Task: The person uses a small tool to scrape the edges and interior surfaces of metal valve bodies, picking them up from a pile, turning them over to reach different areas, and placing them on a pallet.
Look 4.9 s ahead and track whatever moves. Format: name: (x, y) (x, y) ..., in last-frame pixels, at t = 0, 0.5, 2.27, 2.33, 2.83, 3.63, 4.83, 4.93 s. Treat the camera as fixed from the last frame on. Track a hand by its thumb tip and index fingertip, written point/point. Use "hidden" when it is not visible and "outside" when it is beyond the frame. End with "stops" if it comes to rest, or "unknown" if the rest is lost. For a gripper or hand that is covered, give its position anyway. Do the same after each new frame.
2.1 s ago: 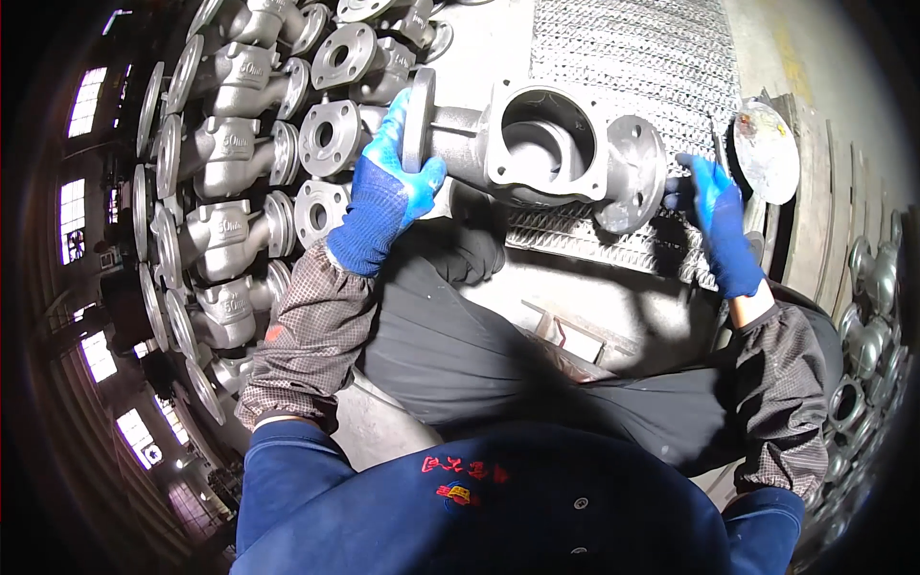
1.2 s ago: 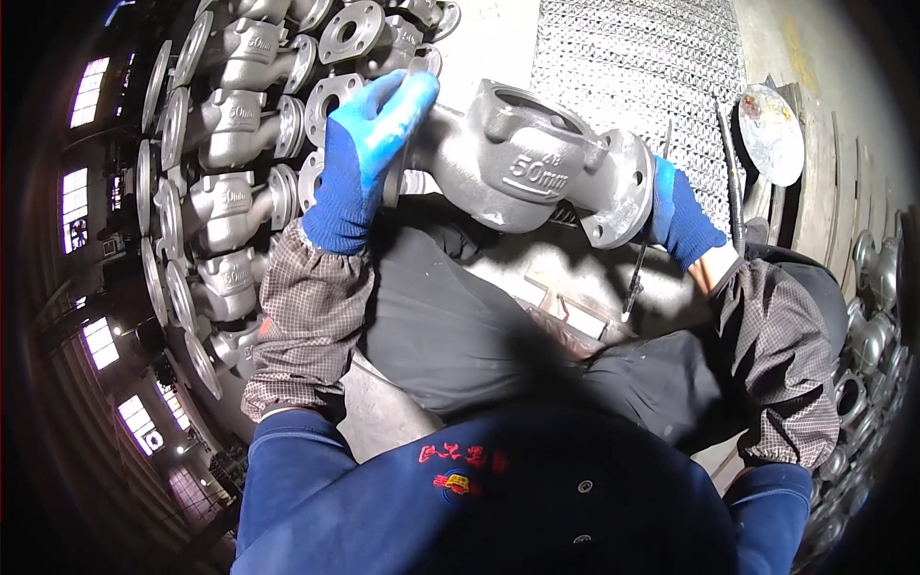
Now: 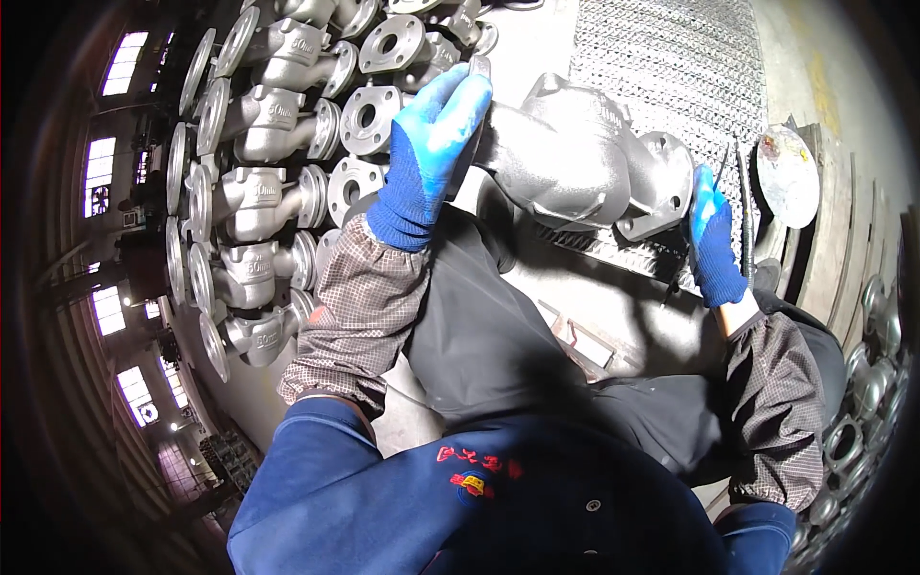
silver flanged metal valve body: (563, 155) (583, 171) (584, 199) (585, 198) hidden hidden (586, 195) (586, 195)
thin flat metal scraper tool: (686, 241) (678, 295) (590, 259) (588, 258) (599, 277) (579, 236) (614, 284) (611, 284)
left hand: (483, 99)/(472, 70) (513, 129)/(496, 74) (541, 191)/(507, 109) (540, 190)/(506, 108) unknown
right hand: (697, 173)/(676, 186) (687, 243)/(664, 260) (585, 276)/(592, 224) (582, 273)/(593, 221) (591, 291)/(591, 240) (577, 283)/(583, 223) (608, 264)/(594, 223) (603, 274)/(588, 228)

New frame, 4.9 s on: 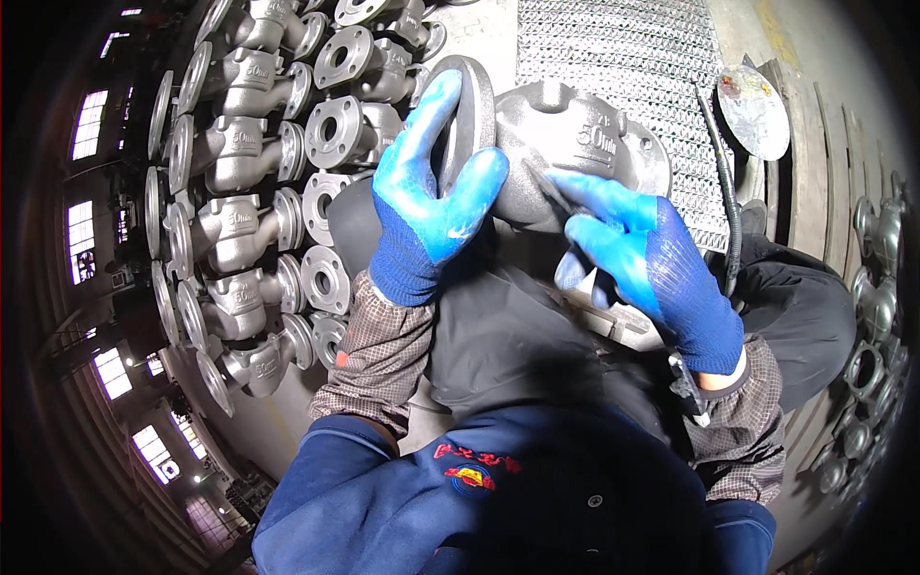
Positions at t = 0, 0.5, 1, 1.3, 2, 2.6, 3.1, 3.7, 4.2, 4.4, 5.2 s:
silver flanged metal valve body: (549, 152) (549, 155) (526, 154) (546, 156) (566, 117) (520, 160) (574, 121) (530, 152) (546, 151) (574, 149) (581, 167)
thin flat metal scraper tool: (592, 237) (634, 255) (587, 159) (705, 180) (645, 220) (652, 241) (660, 219) (662, 228) (679, 220) (733, 190) (692, 176)
left hand: (494, 156)/(450, 83) (486, 157)/(443, 85) (485, 158)/(443, 89) (481, 153)/(436, 88) (497, 105)/(470, 32) (401, 136)/(411, 113) (540, 147)/(499, 38) (446, 109)/(413, 90) (481, 91)/(469, 74) (525, 84)/(479, 46) (518, 144)/(519, 112)
right hand: (582, 228)/(558, 187) (622, 214)/(603, 172) (573, 149)/(563, 111) (730, 129)/(717, 99) (658, 173)/(652, 166) (670, 170)/(657, 155) (678, 165)/(670, 150) (681, 162)/(667, 147) (688, 167)/(675, 153) (742, 132)/(726, 108) (682, 119)/(650, 122)

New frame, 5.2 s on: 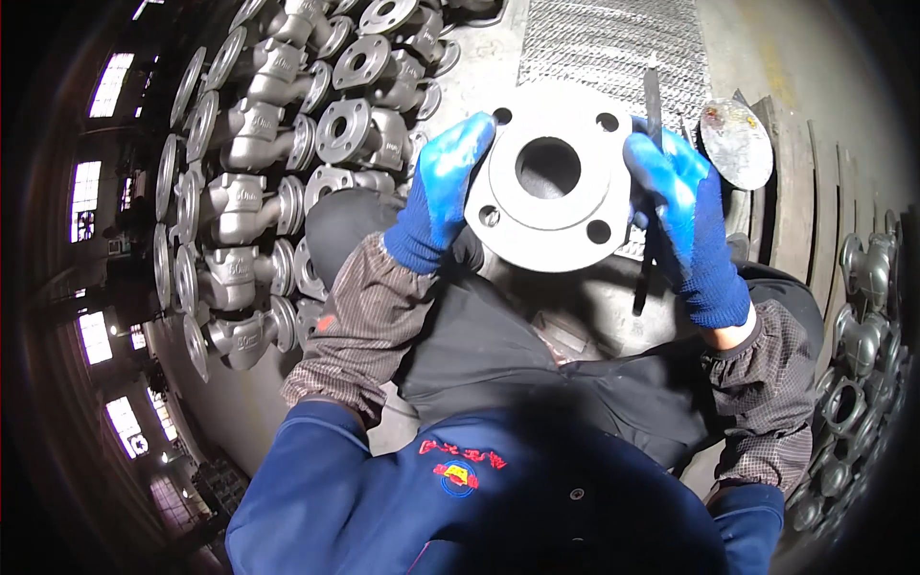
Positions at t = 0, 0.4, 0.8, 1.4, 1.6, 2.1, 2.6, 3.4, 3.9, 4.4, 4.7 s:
silver flanged metal valve body: (551, 175) (575, 175) (602, 175) (611, 180) (609, 180) (526, 181) (560, 154) (530, 153) (556, 149) (528, 149) (535, 162)
thin flat metal scraper tool: (651, 187) (664, 198) (658, 173) (743, 202) (737, 201) (621, 281) (639, 244) (639, 258) (652, 241) (627, 256) (630, 271)
left hand: (499, 152)/(503, 125) (527, 125)/(524, 144) (625, 95)/(640, 97) (513, 129)/(544, 138) (509, 121)/(527, 138) (453, 141)/(447, 98) (519, 127)/(486, 55) (453, 102)/(428, 71) (490, 94)/(477, 47) (435, 96)/(426, 79) (463, 107)/(452, 71)
right hand: (641, 134)/(618, 139) (654, 154)/(638, 144) (682, 139)/(675, 95) (736, 162)/(733, 147) (732, 163)/(716, 154) (610, 211)/(617, 185) (654, 164)/(652, 160) (642, 189)/(631, 208) (670, 174)/(647, 171) (633, 188)/(617, 197) (631, 210)/(620, 227)

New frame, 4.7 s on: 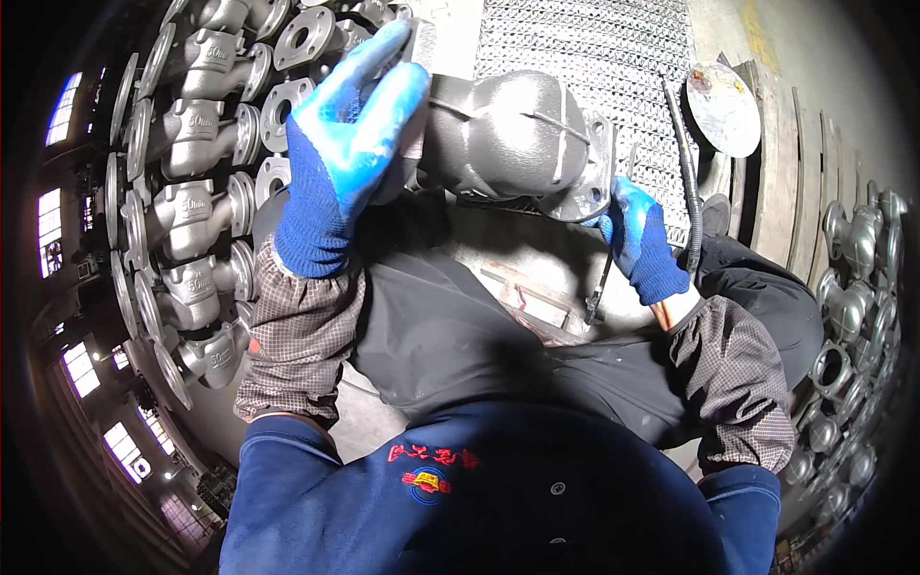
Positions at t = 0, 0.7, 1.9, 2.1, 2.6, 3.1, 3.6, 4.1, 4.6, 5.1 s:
silver flanged metal valve body: (506, 134) (496, 107) (517, 124) (524, 122) (530, 133) (520, 141) (523, 144) (525, 148) (528, 146) (542, 151)
thin flat metal scraper tool: (614, 244) (617, 215) (631, 201) (632, 190) (660, 180) (625, 189) (617, 193) (622, 200) (623, 196) (653, 169)
left hand: (417, 80)/(400, 36) (415, 77)/(377, 27) (442, 111)/(421, 41) (472, 77)/(447, 2) (505, 65)/(521, 34) (510, 83)/(516, 41) (502, 68)/(526, 35) (511, 72)/(532, 38) (507, 73)/(527, 39) (532, 70)/(512, 52)
right hand: (613, 178)/(601, 197) (634, 144)/(611, 149) (650, 131)/(630, 136) (647, 124)/(625, 126) (652, 178)/(643, 139) (636, 200)/(610, 148) (617, 214)/(595, 152) (609, 225)/(605, 160) (630, 221)/(605, 165) (612, 123)/(655, 101)

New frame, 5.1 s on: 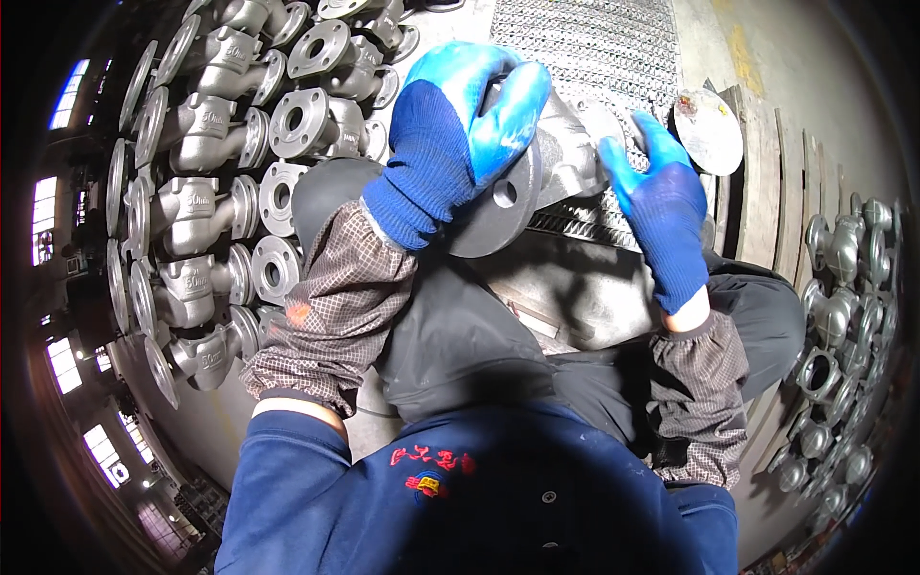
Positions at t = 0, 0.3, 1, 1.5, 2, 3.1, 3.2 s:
silver flanged metal valve body: (543, 158) (529, 189) (606, 179) (605, 154) (614, 192) (804, 361) (805, 364)
thin flat metal scraper tool: (640, 180) (660, 241) (709, 187) (699, 188) (722, 187) (825, 327) (826, 332)
left hand: (538, 86)/(519, 71) (546, 81)/(498, 93) (615, 136)/(615, 110) (582, 119)/(588, 99) (532, 139)/(550, 87) (822, 336)/(805, 338) (822, 339)/(806, 341)
right hand: (604, 137)/(641, 119) (629, 219)/(621, 184) (695, 147)/(681, 123) (686, 145)/(668, 122) (713, 163)/(683, 193) (822, 333)/(829, 327) (823, 339)/(831, 333)

